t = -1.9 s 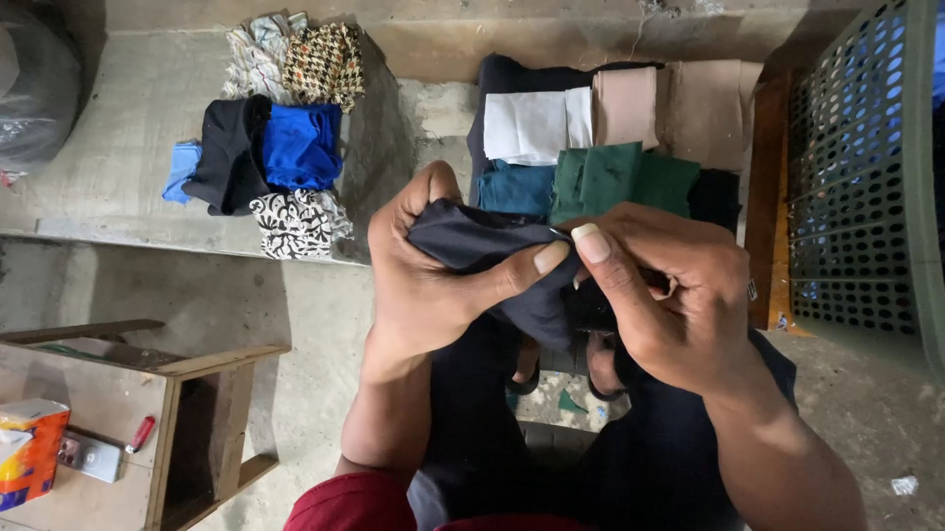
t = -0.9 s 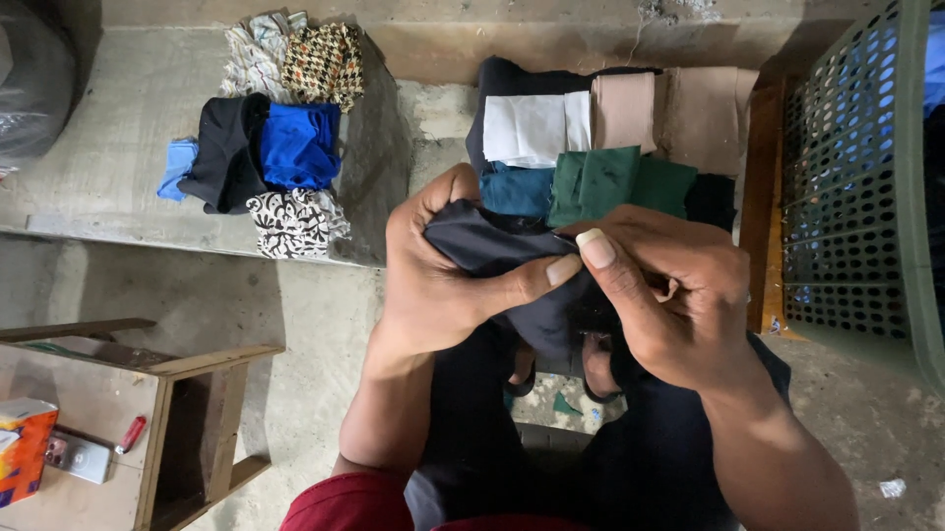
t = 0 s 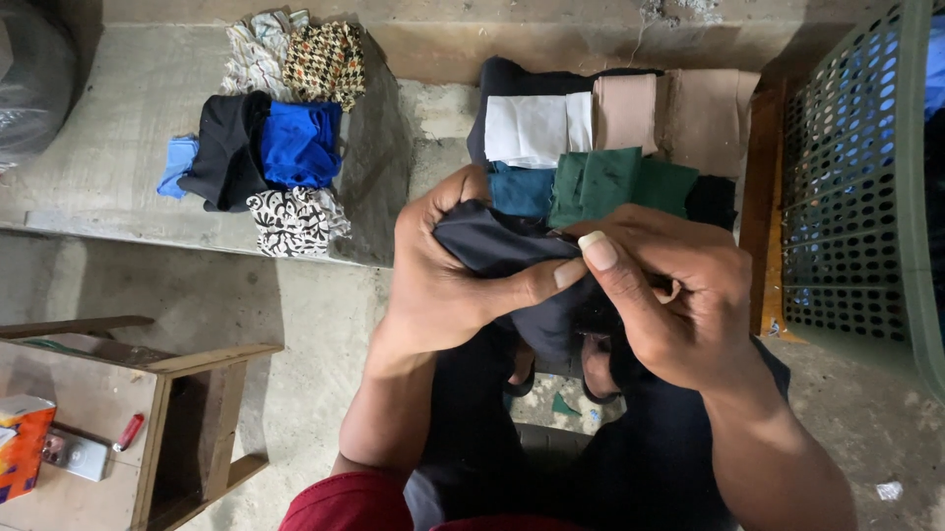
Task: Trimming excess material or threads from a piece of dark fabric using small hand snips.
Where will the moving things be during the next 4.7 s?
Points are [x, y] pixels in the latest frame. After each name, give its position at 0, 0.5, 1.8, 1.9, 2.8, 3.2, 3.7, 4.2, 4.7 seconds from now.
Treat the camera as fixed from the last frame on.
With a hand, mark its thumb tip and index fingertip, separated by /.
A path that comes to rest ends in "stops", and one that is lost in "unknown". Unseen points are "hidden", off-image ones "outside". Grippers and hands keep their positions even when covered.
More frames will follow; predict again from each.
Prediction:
dark navy fabric piece: [520, 257] [522, 257] [520, 248] [519, 243] [541, 264] [525, 264] [533, 256] [499, 238] [493, 238]
small metal hand snips: [570, 240] [570, 238] [631, 263] [628, 264] [645, 234] [642, 250] [665, 243] [651, 248] [674, 268]
left hand: [577, 268]/[480, 253] [578, 264]/[502, 253] [573, 263]/[485, 241] [568, 268]/[481, 244] [521, 197]/[529, 219] [555, 240]/[479, 239] [524, 224]/[446, 240] [556, 239]/[464, 242] [545, 239]/[437, 239]
right hand: [588, 247]/[575, 271] [586, 243]/[579, 277] [558, 264]/[567, 255] [559, 266]/[564, 256] [598, 235]/[607, 260] [575, 241]/[587, 252] [604, 229]/[605, 239] [589, 238]/[598, 250] [605, 240]/[578, 207]

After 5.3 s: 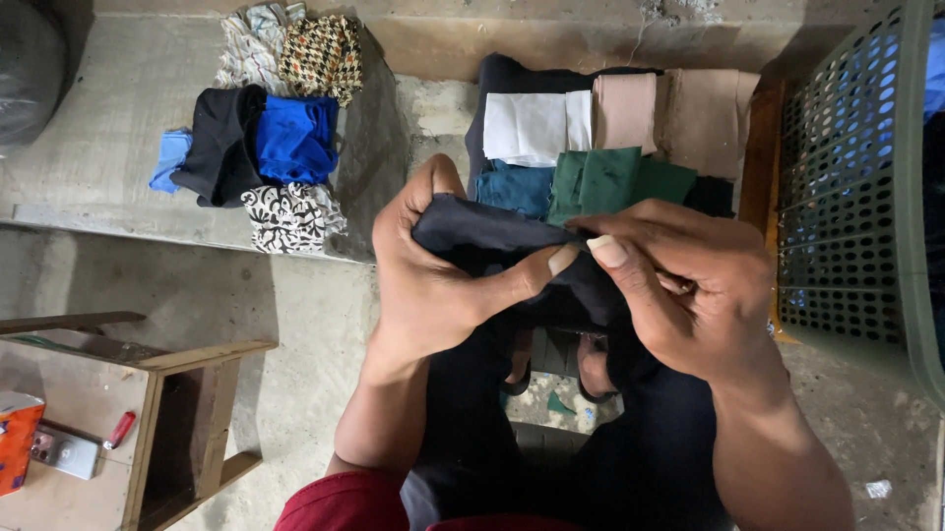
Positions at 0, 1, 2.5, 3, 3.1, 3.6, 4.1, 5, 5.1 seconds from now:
dark navy fabric piece: [502, 243] [504, 244] [513, 251] [521, 245] [537, 261] [511, 230] [508, 240] stops
small metal hand snips: [667, 277] [674, 272] [666, 237] [678, 233] [682, 233] [691, 237] [628, 247] [591, 247] [588, 248]
left hand: [562, 247]/[453, 242] [561, 245]/[452, 241] [513, 208]/[419, 204] [507, 198]/[431, 188] [529, 235]/[458, 191] [565, 233]/[479, 199] [548, 247]/[450, 198] [554, 259]/[450, 212] [555, 259]/[452, 212]
right hand: [597, 248]/[576, 226] [609, 229]/[590, 247] [576, 243]/[596, 235] [587, 240]/[603, 229] [590, 239]/[603, 232] [600, 236]/[604, 231] [655, 242]/[594, 237] [610, 246]/[643, 313] [610, 244]/[662, 309]

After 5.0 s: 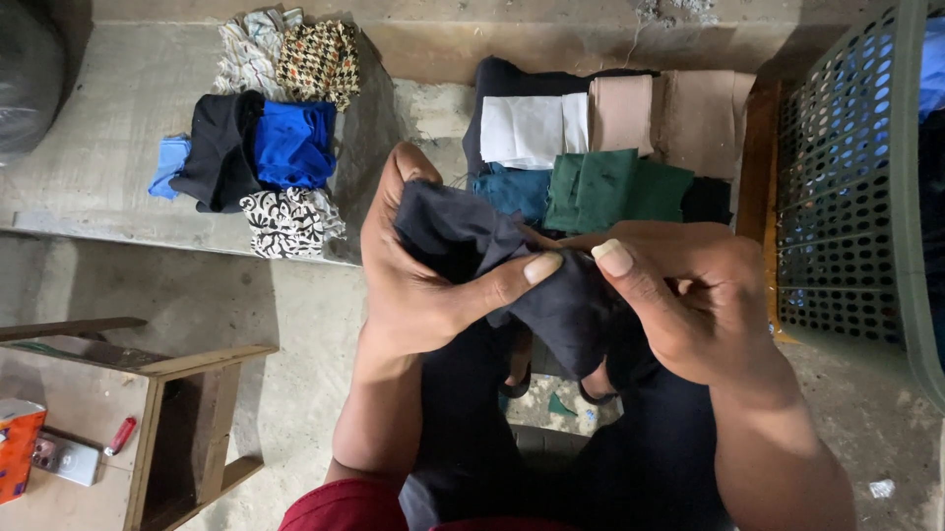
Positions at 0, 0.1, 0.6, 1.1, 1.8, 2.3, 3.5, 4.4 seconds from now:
small metal hand snips: [582, 252] [579, 252] [576, 251] [574, 251] [578, 251] [581, 251] [643, 267] [670, 272]
right hand: [601, 252]/[635, 317] [600, 249]/[654, 313] [595, 251]/[634, 315] [590, 254]/[620, 313] [627, 243]/[564, 231] [600, 253]/[578, 273] [572, 287]/[568, 246] [580, 296]/[603, 236]

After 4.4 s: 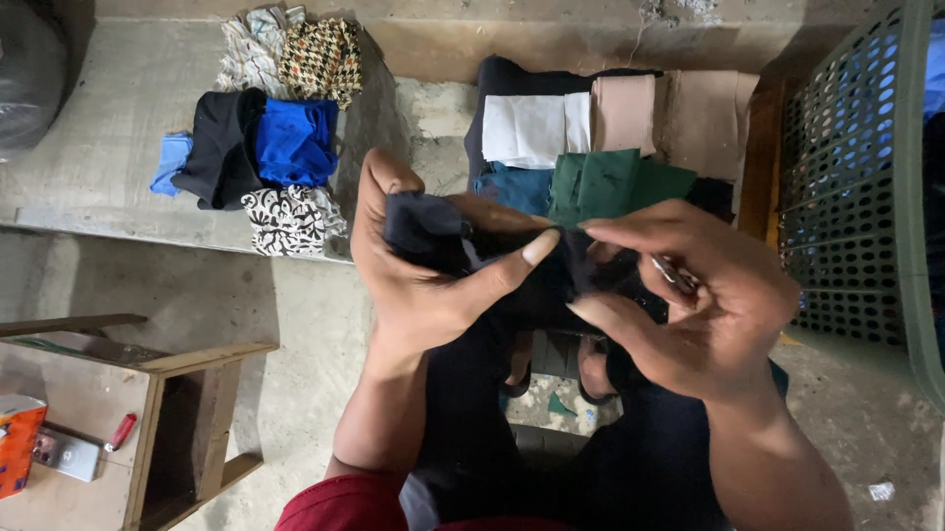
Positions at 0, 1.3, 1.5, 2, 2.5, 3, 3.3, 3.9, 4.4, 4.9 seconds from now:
dark navy fabric piece: [509, 251] [487, 267] [487, 267] [487, 265] [516, 262] [518, 259] [538, 279] [557, 281] [553, 277] [546, 297]
small metal hand snips: [672, 273] [578, 252] [578, 252] [609, 246] [660, 257] [702, 249] [701, 239] [684, 249] [682, 273] [688, 271]
left hand: [552, 249]/[431, 219] [561, 275]/[451, 215] [565, 273]/[457, 218] [559, 264]/[446, 218] [521, 217]/[409, 194] [496, 201]/[462, 202] [533, 238]/[477, 192] [544, 237]/[517, 268] [529, 227]/[533, 236] [561, 262]/[554, 251]
right hand: [581, 295]/[605, 236] [596, 267]/[588, 245] [595, 266]/[588, 248] [616, 253]/[603, 222] [565, 303]/[595, 285] [612, 257]/[614, 257] [615, 256]/[606, 243] [607, 244]/[590, 205] [605, 251]/[599, 225] [612, 238]/[617, 204]

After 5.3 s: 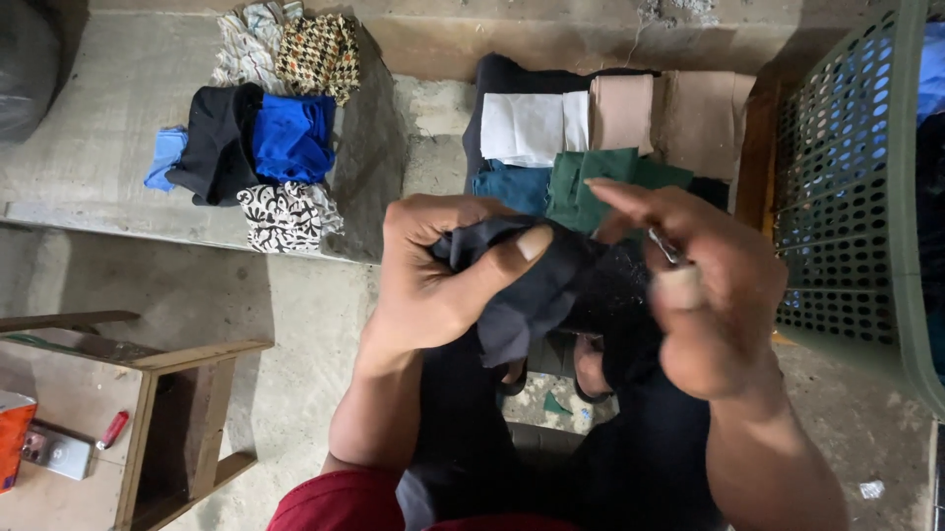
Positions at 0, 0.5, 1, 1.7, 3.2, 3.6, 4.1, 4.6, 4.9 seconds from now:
dark navy fabric piece: [539, 283] [537, 289] [534, 297] [538, 289] [542, 295] [544, 302] stops
small metal hand snips: [666, 248] [590, 231] [576, 236] [596, 226] [577, 232] stops
left hand: [546, 234]/[482, 279] [549, 235]/[516, 273] [546, 237]/[468, 282] [539, 224]/[467, 276] [546, 228]/[473, 280] [556, 231]/[478, 283] stops
right hand: [664, 261]/[605, 192] [593, 245]/[595, 209] [591, 245]/[583, 234] [608, 233]/[591, 221] [595, 239]/[581, 227] [598, 235]/[585, 229] [597, 242]/[584, 232] [597, 240]/[583, 234] [598, 239]/[597, 247]

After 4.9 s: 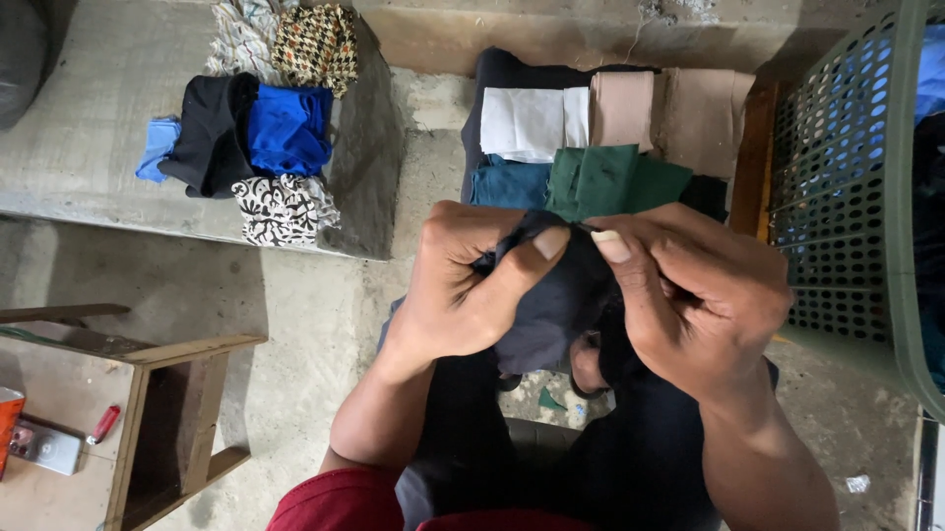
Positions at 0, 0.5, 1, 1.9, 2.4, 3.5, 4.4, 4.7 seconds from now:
dark navy fabric piece: [552, 299] [552, 297] [554, 300] [558, 291] [565, 264] [581, 251] [604, 220] [578, 256]
small metal hand snips: [585, 229] [583, 234] [584, 226] [659, 261] [688, 234] [727, 182] [821, 144] [699, 222]
left hand: [556, 227]/[489, 275] [555, 225]/[488, 274] [557, 226]/[489, 272] [556, 214]/[490, 267] [543, 203]/[478, 267] [548, 196]/[457, 256] [521, 217]/[508, 217] [549, 248]/[549, 234]
right hand: [607, 234]/[605, 242] [600, 242]/[579, 224] [605, 232]/[581, 229] [615, 243]/[597, 194] [613, 221]/[616, 220] [663, 186]/[664, 202] [757, 143]/[800, 150] [619, 207]/[628, 141]

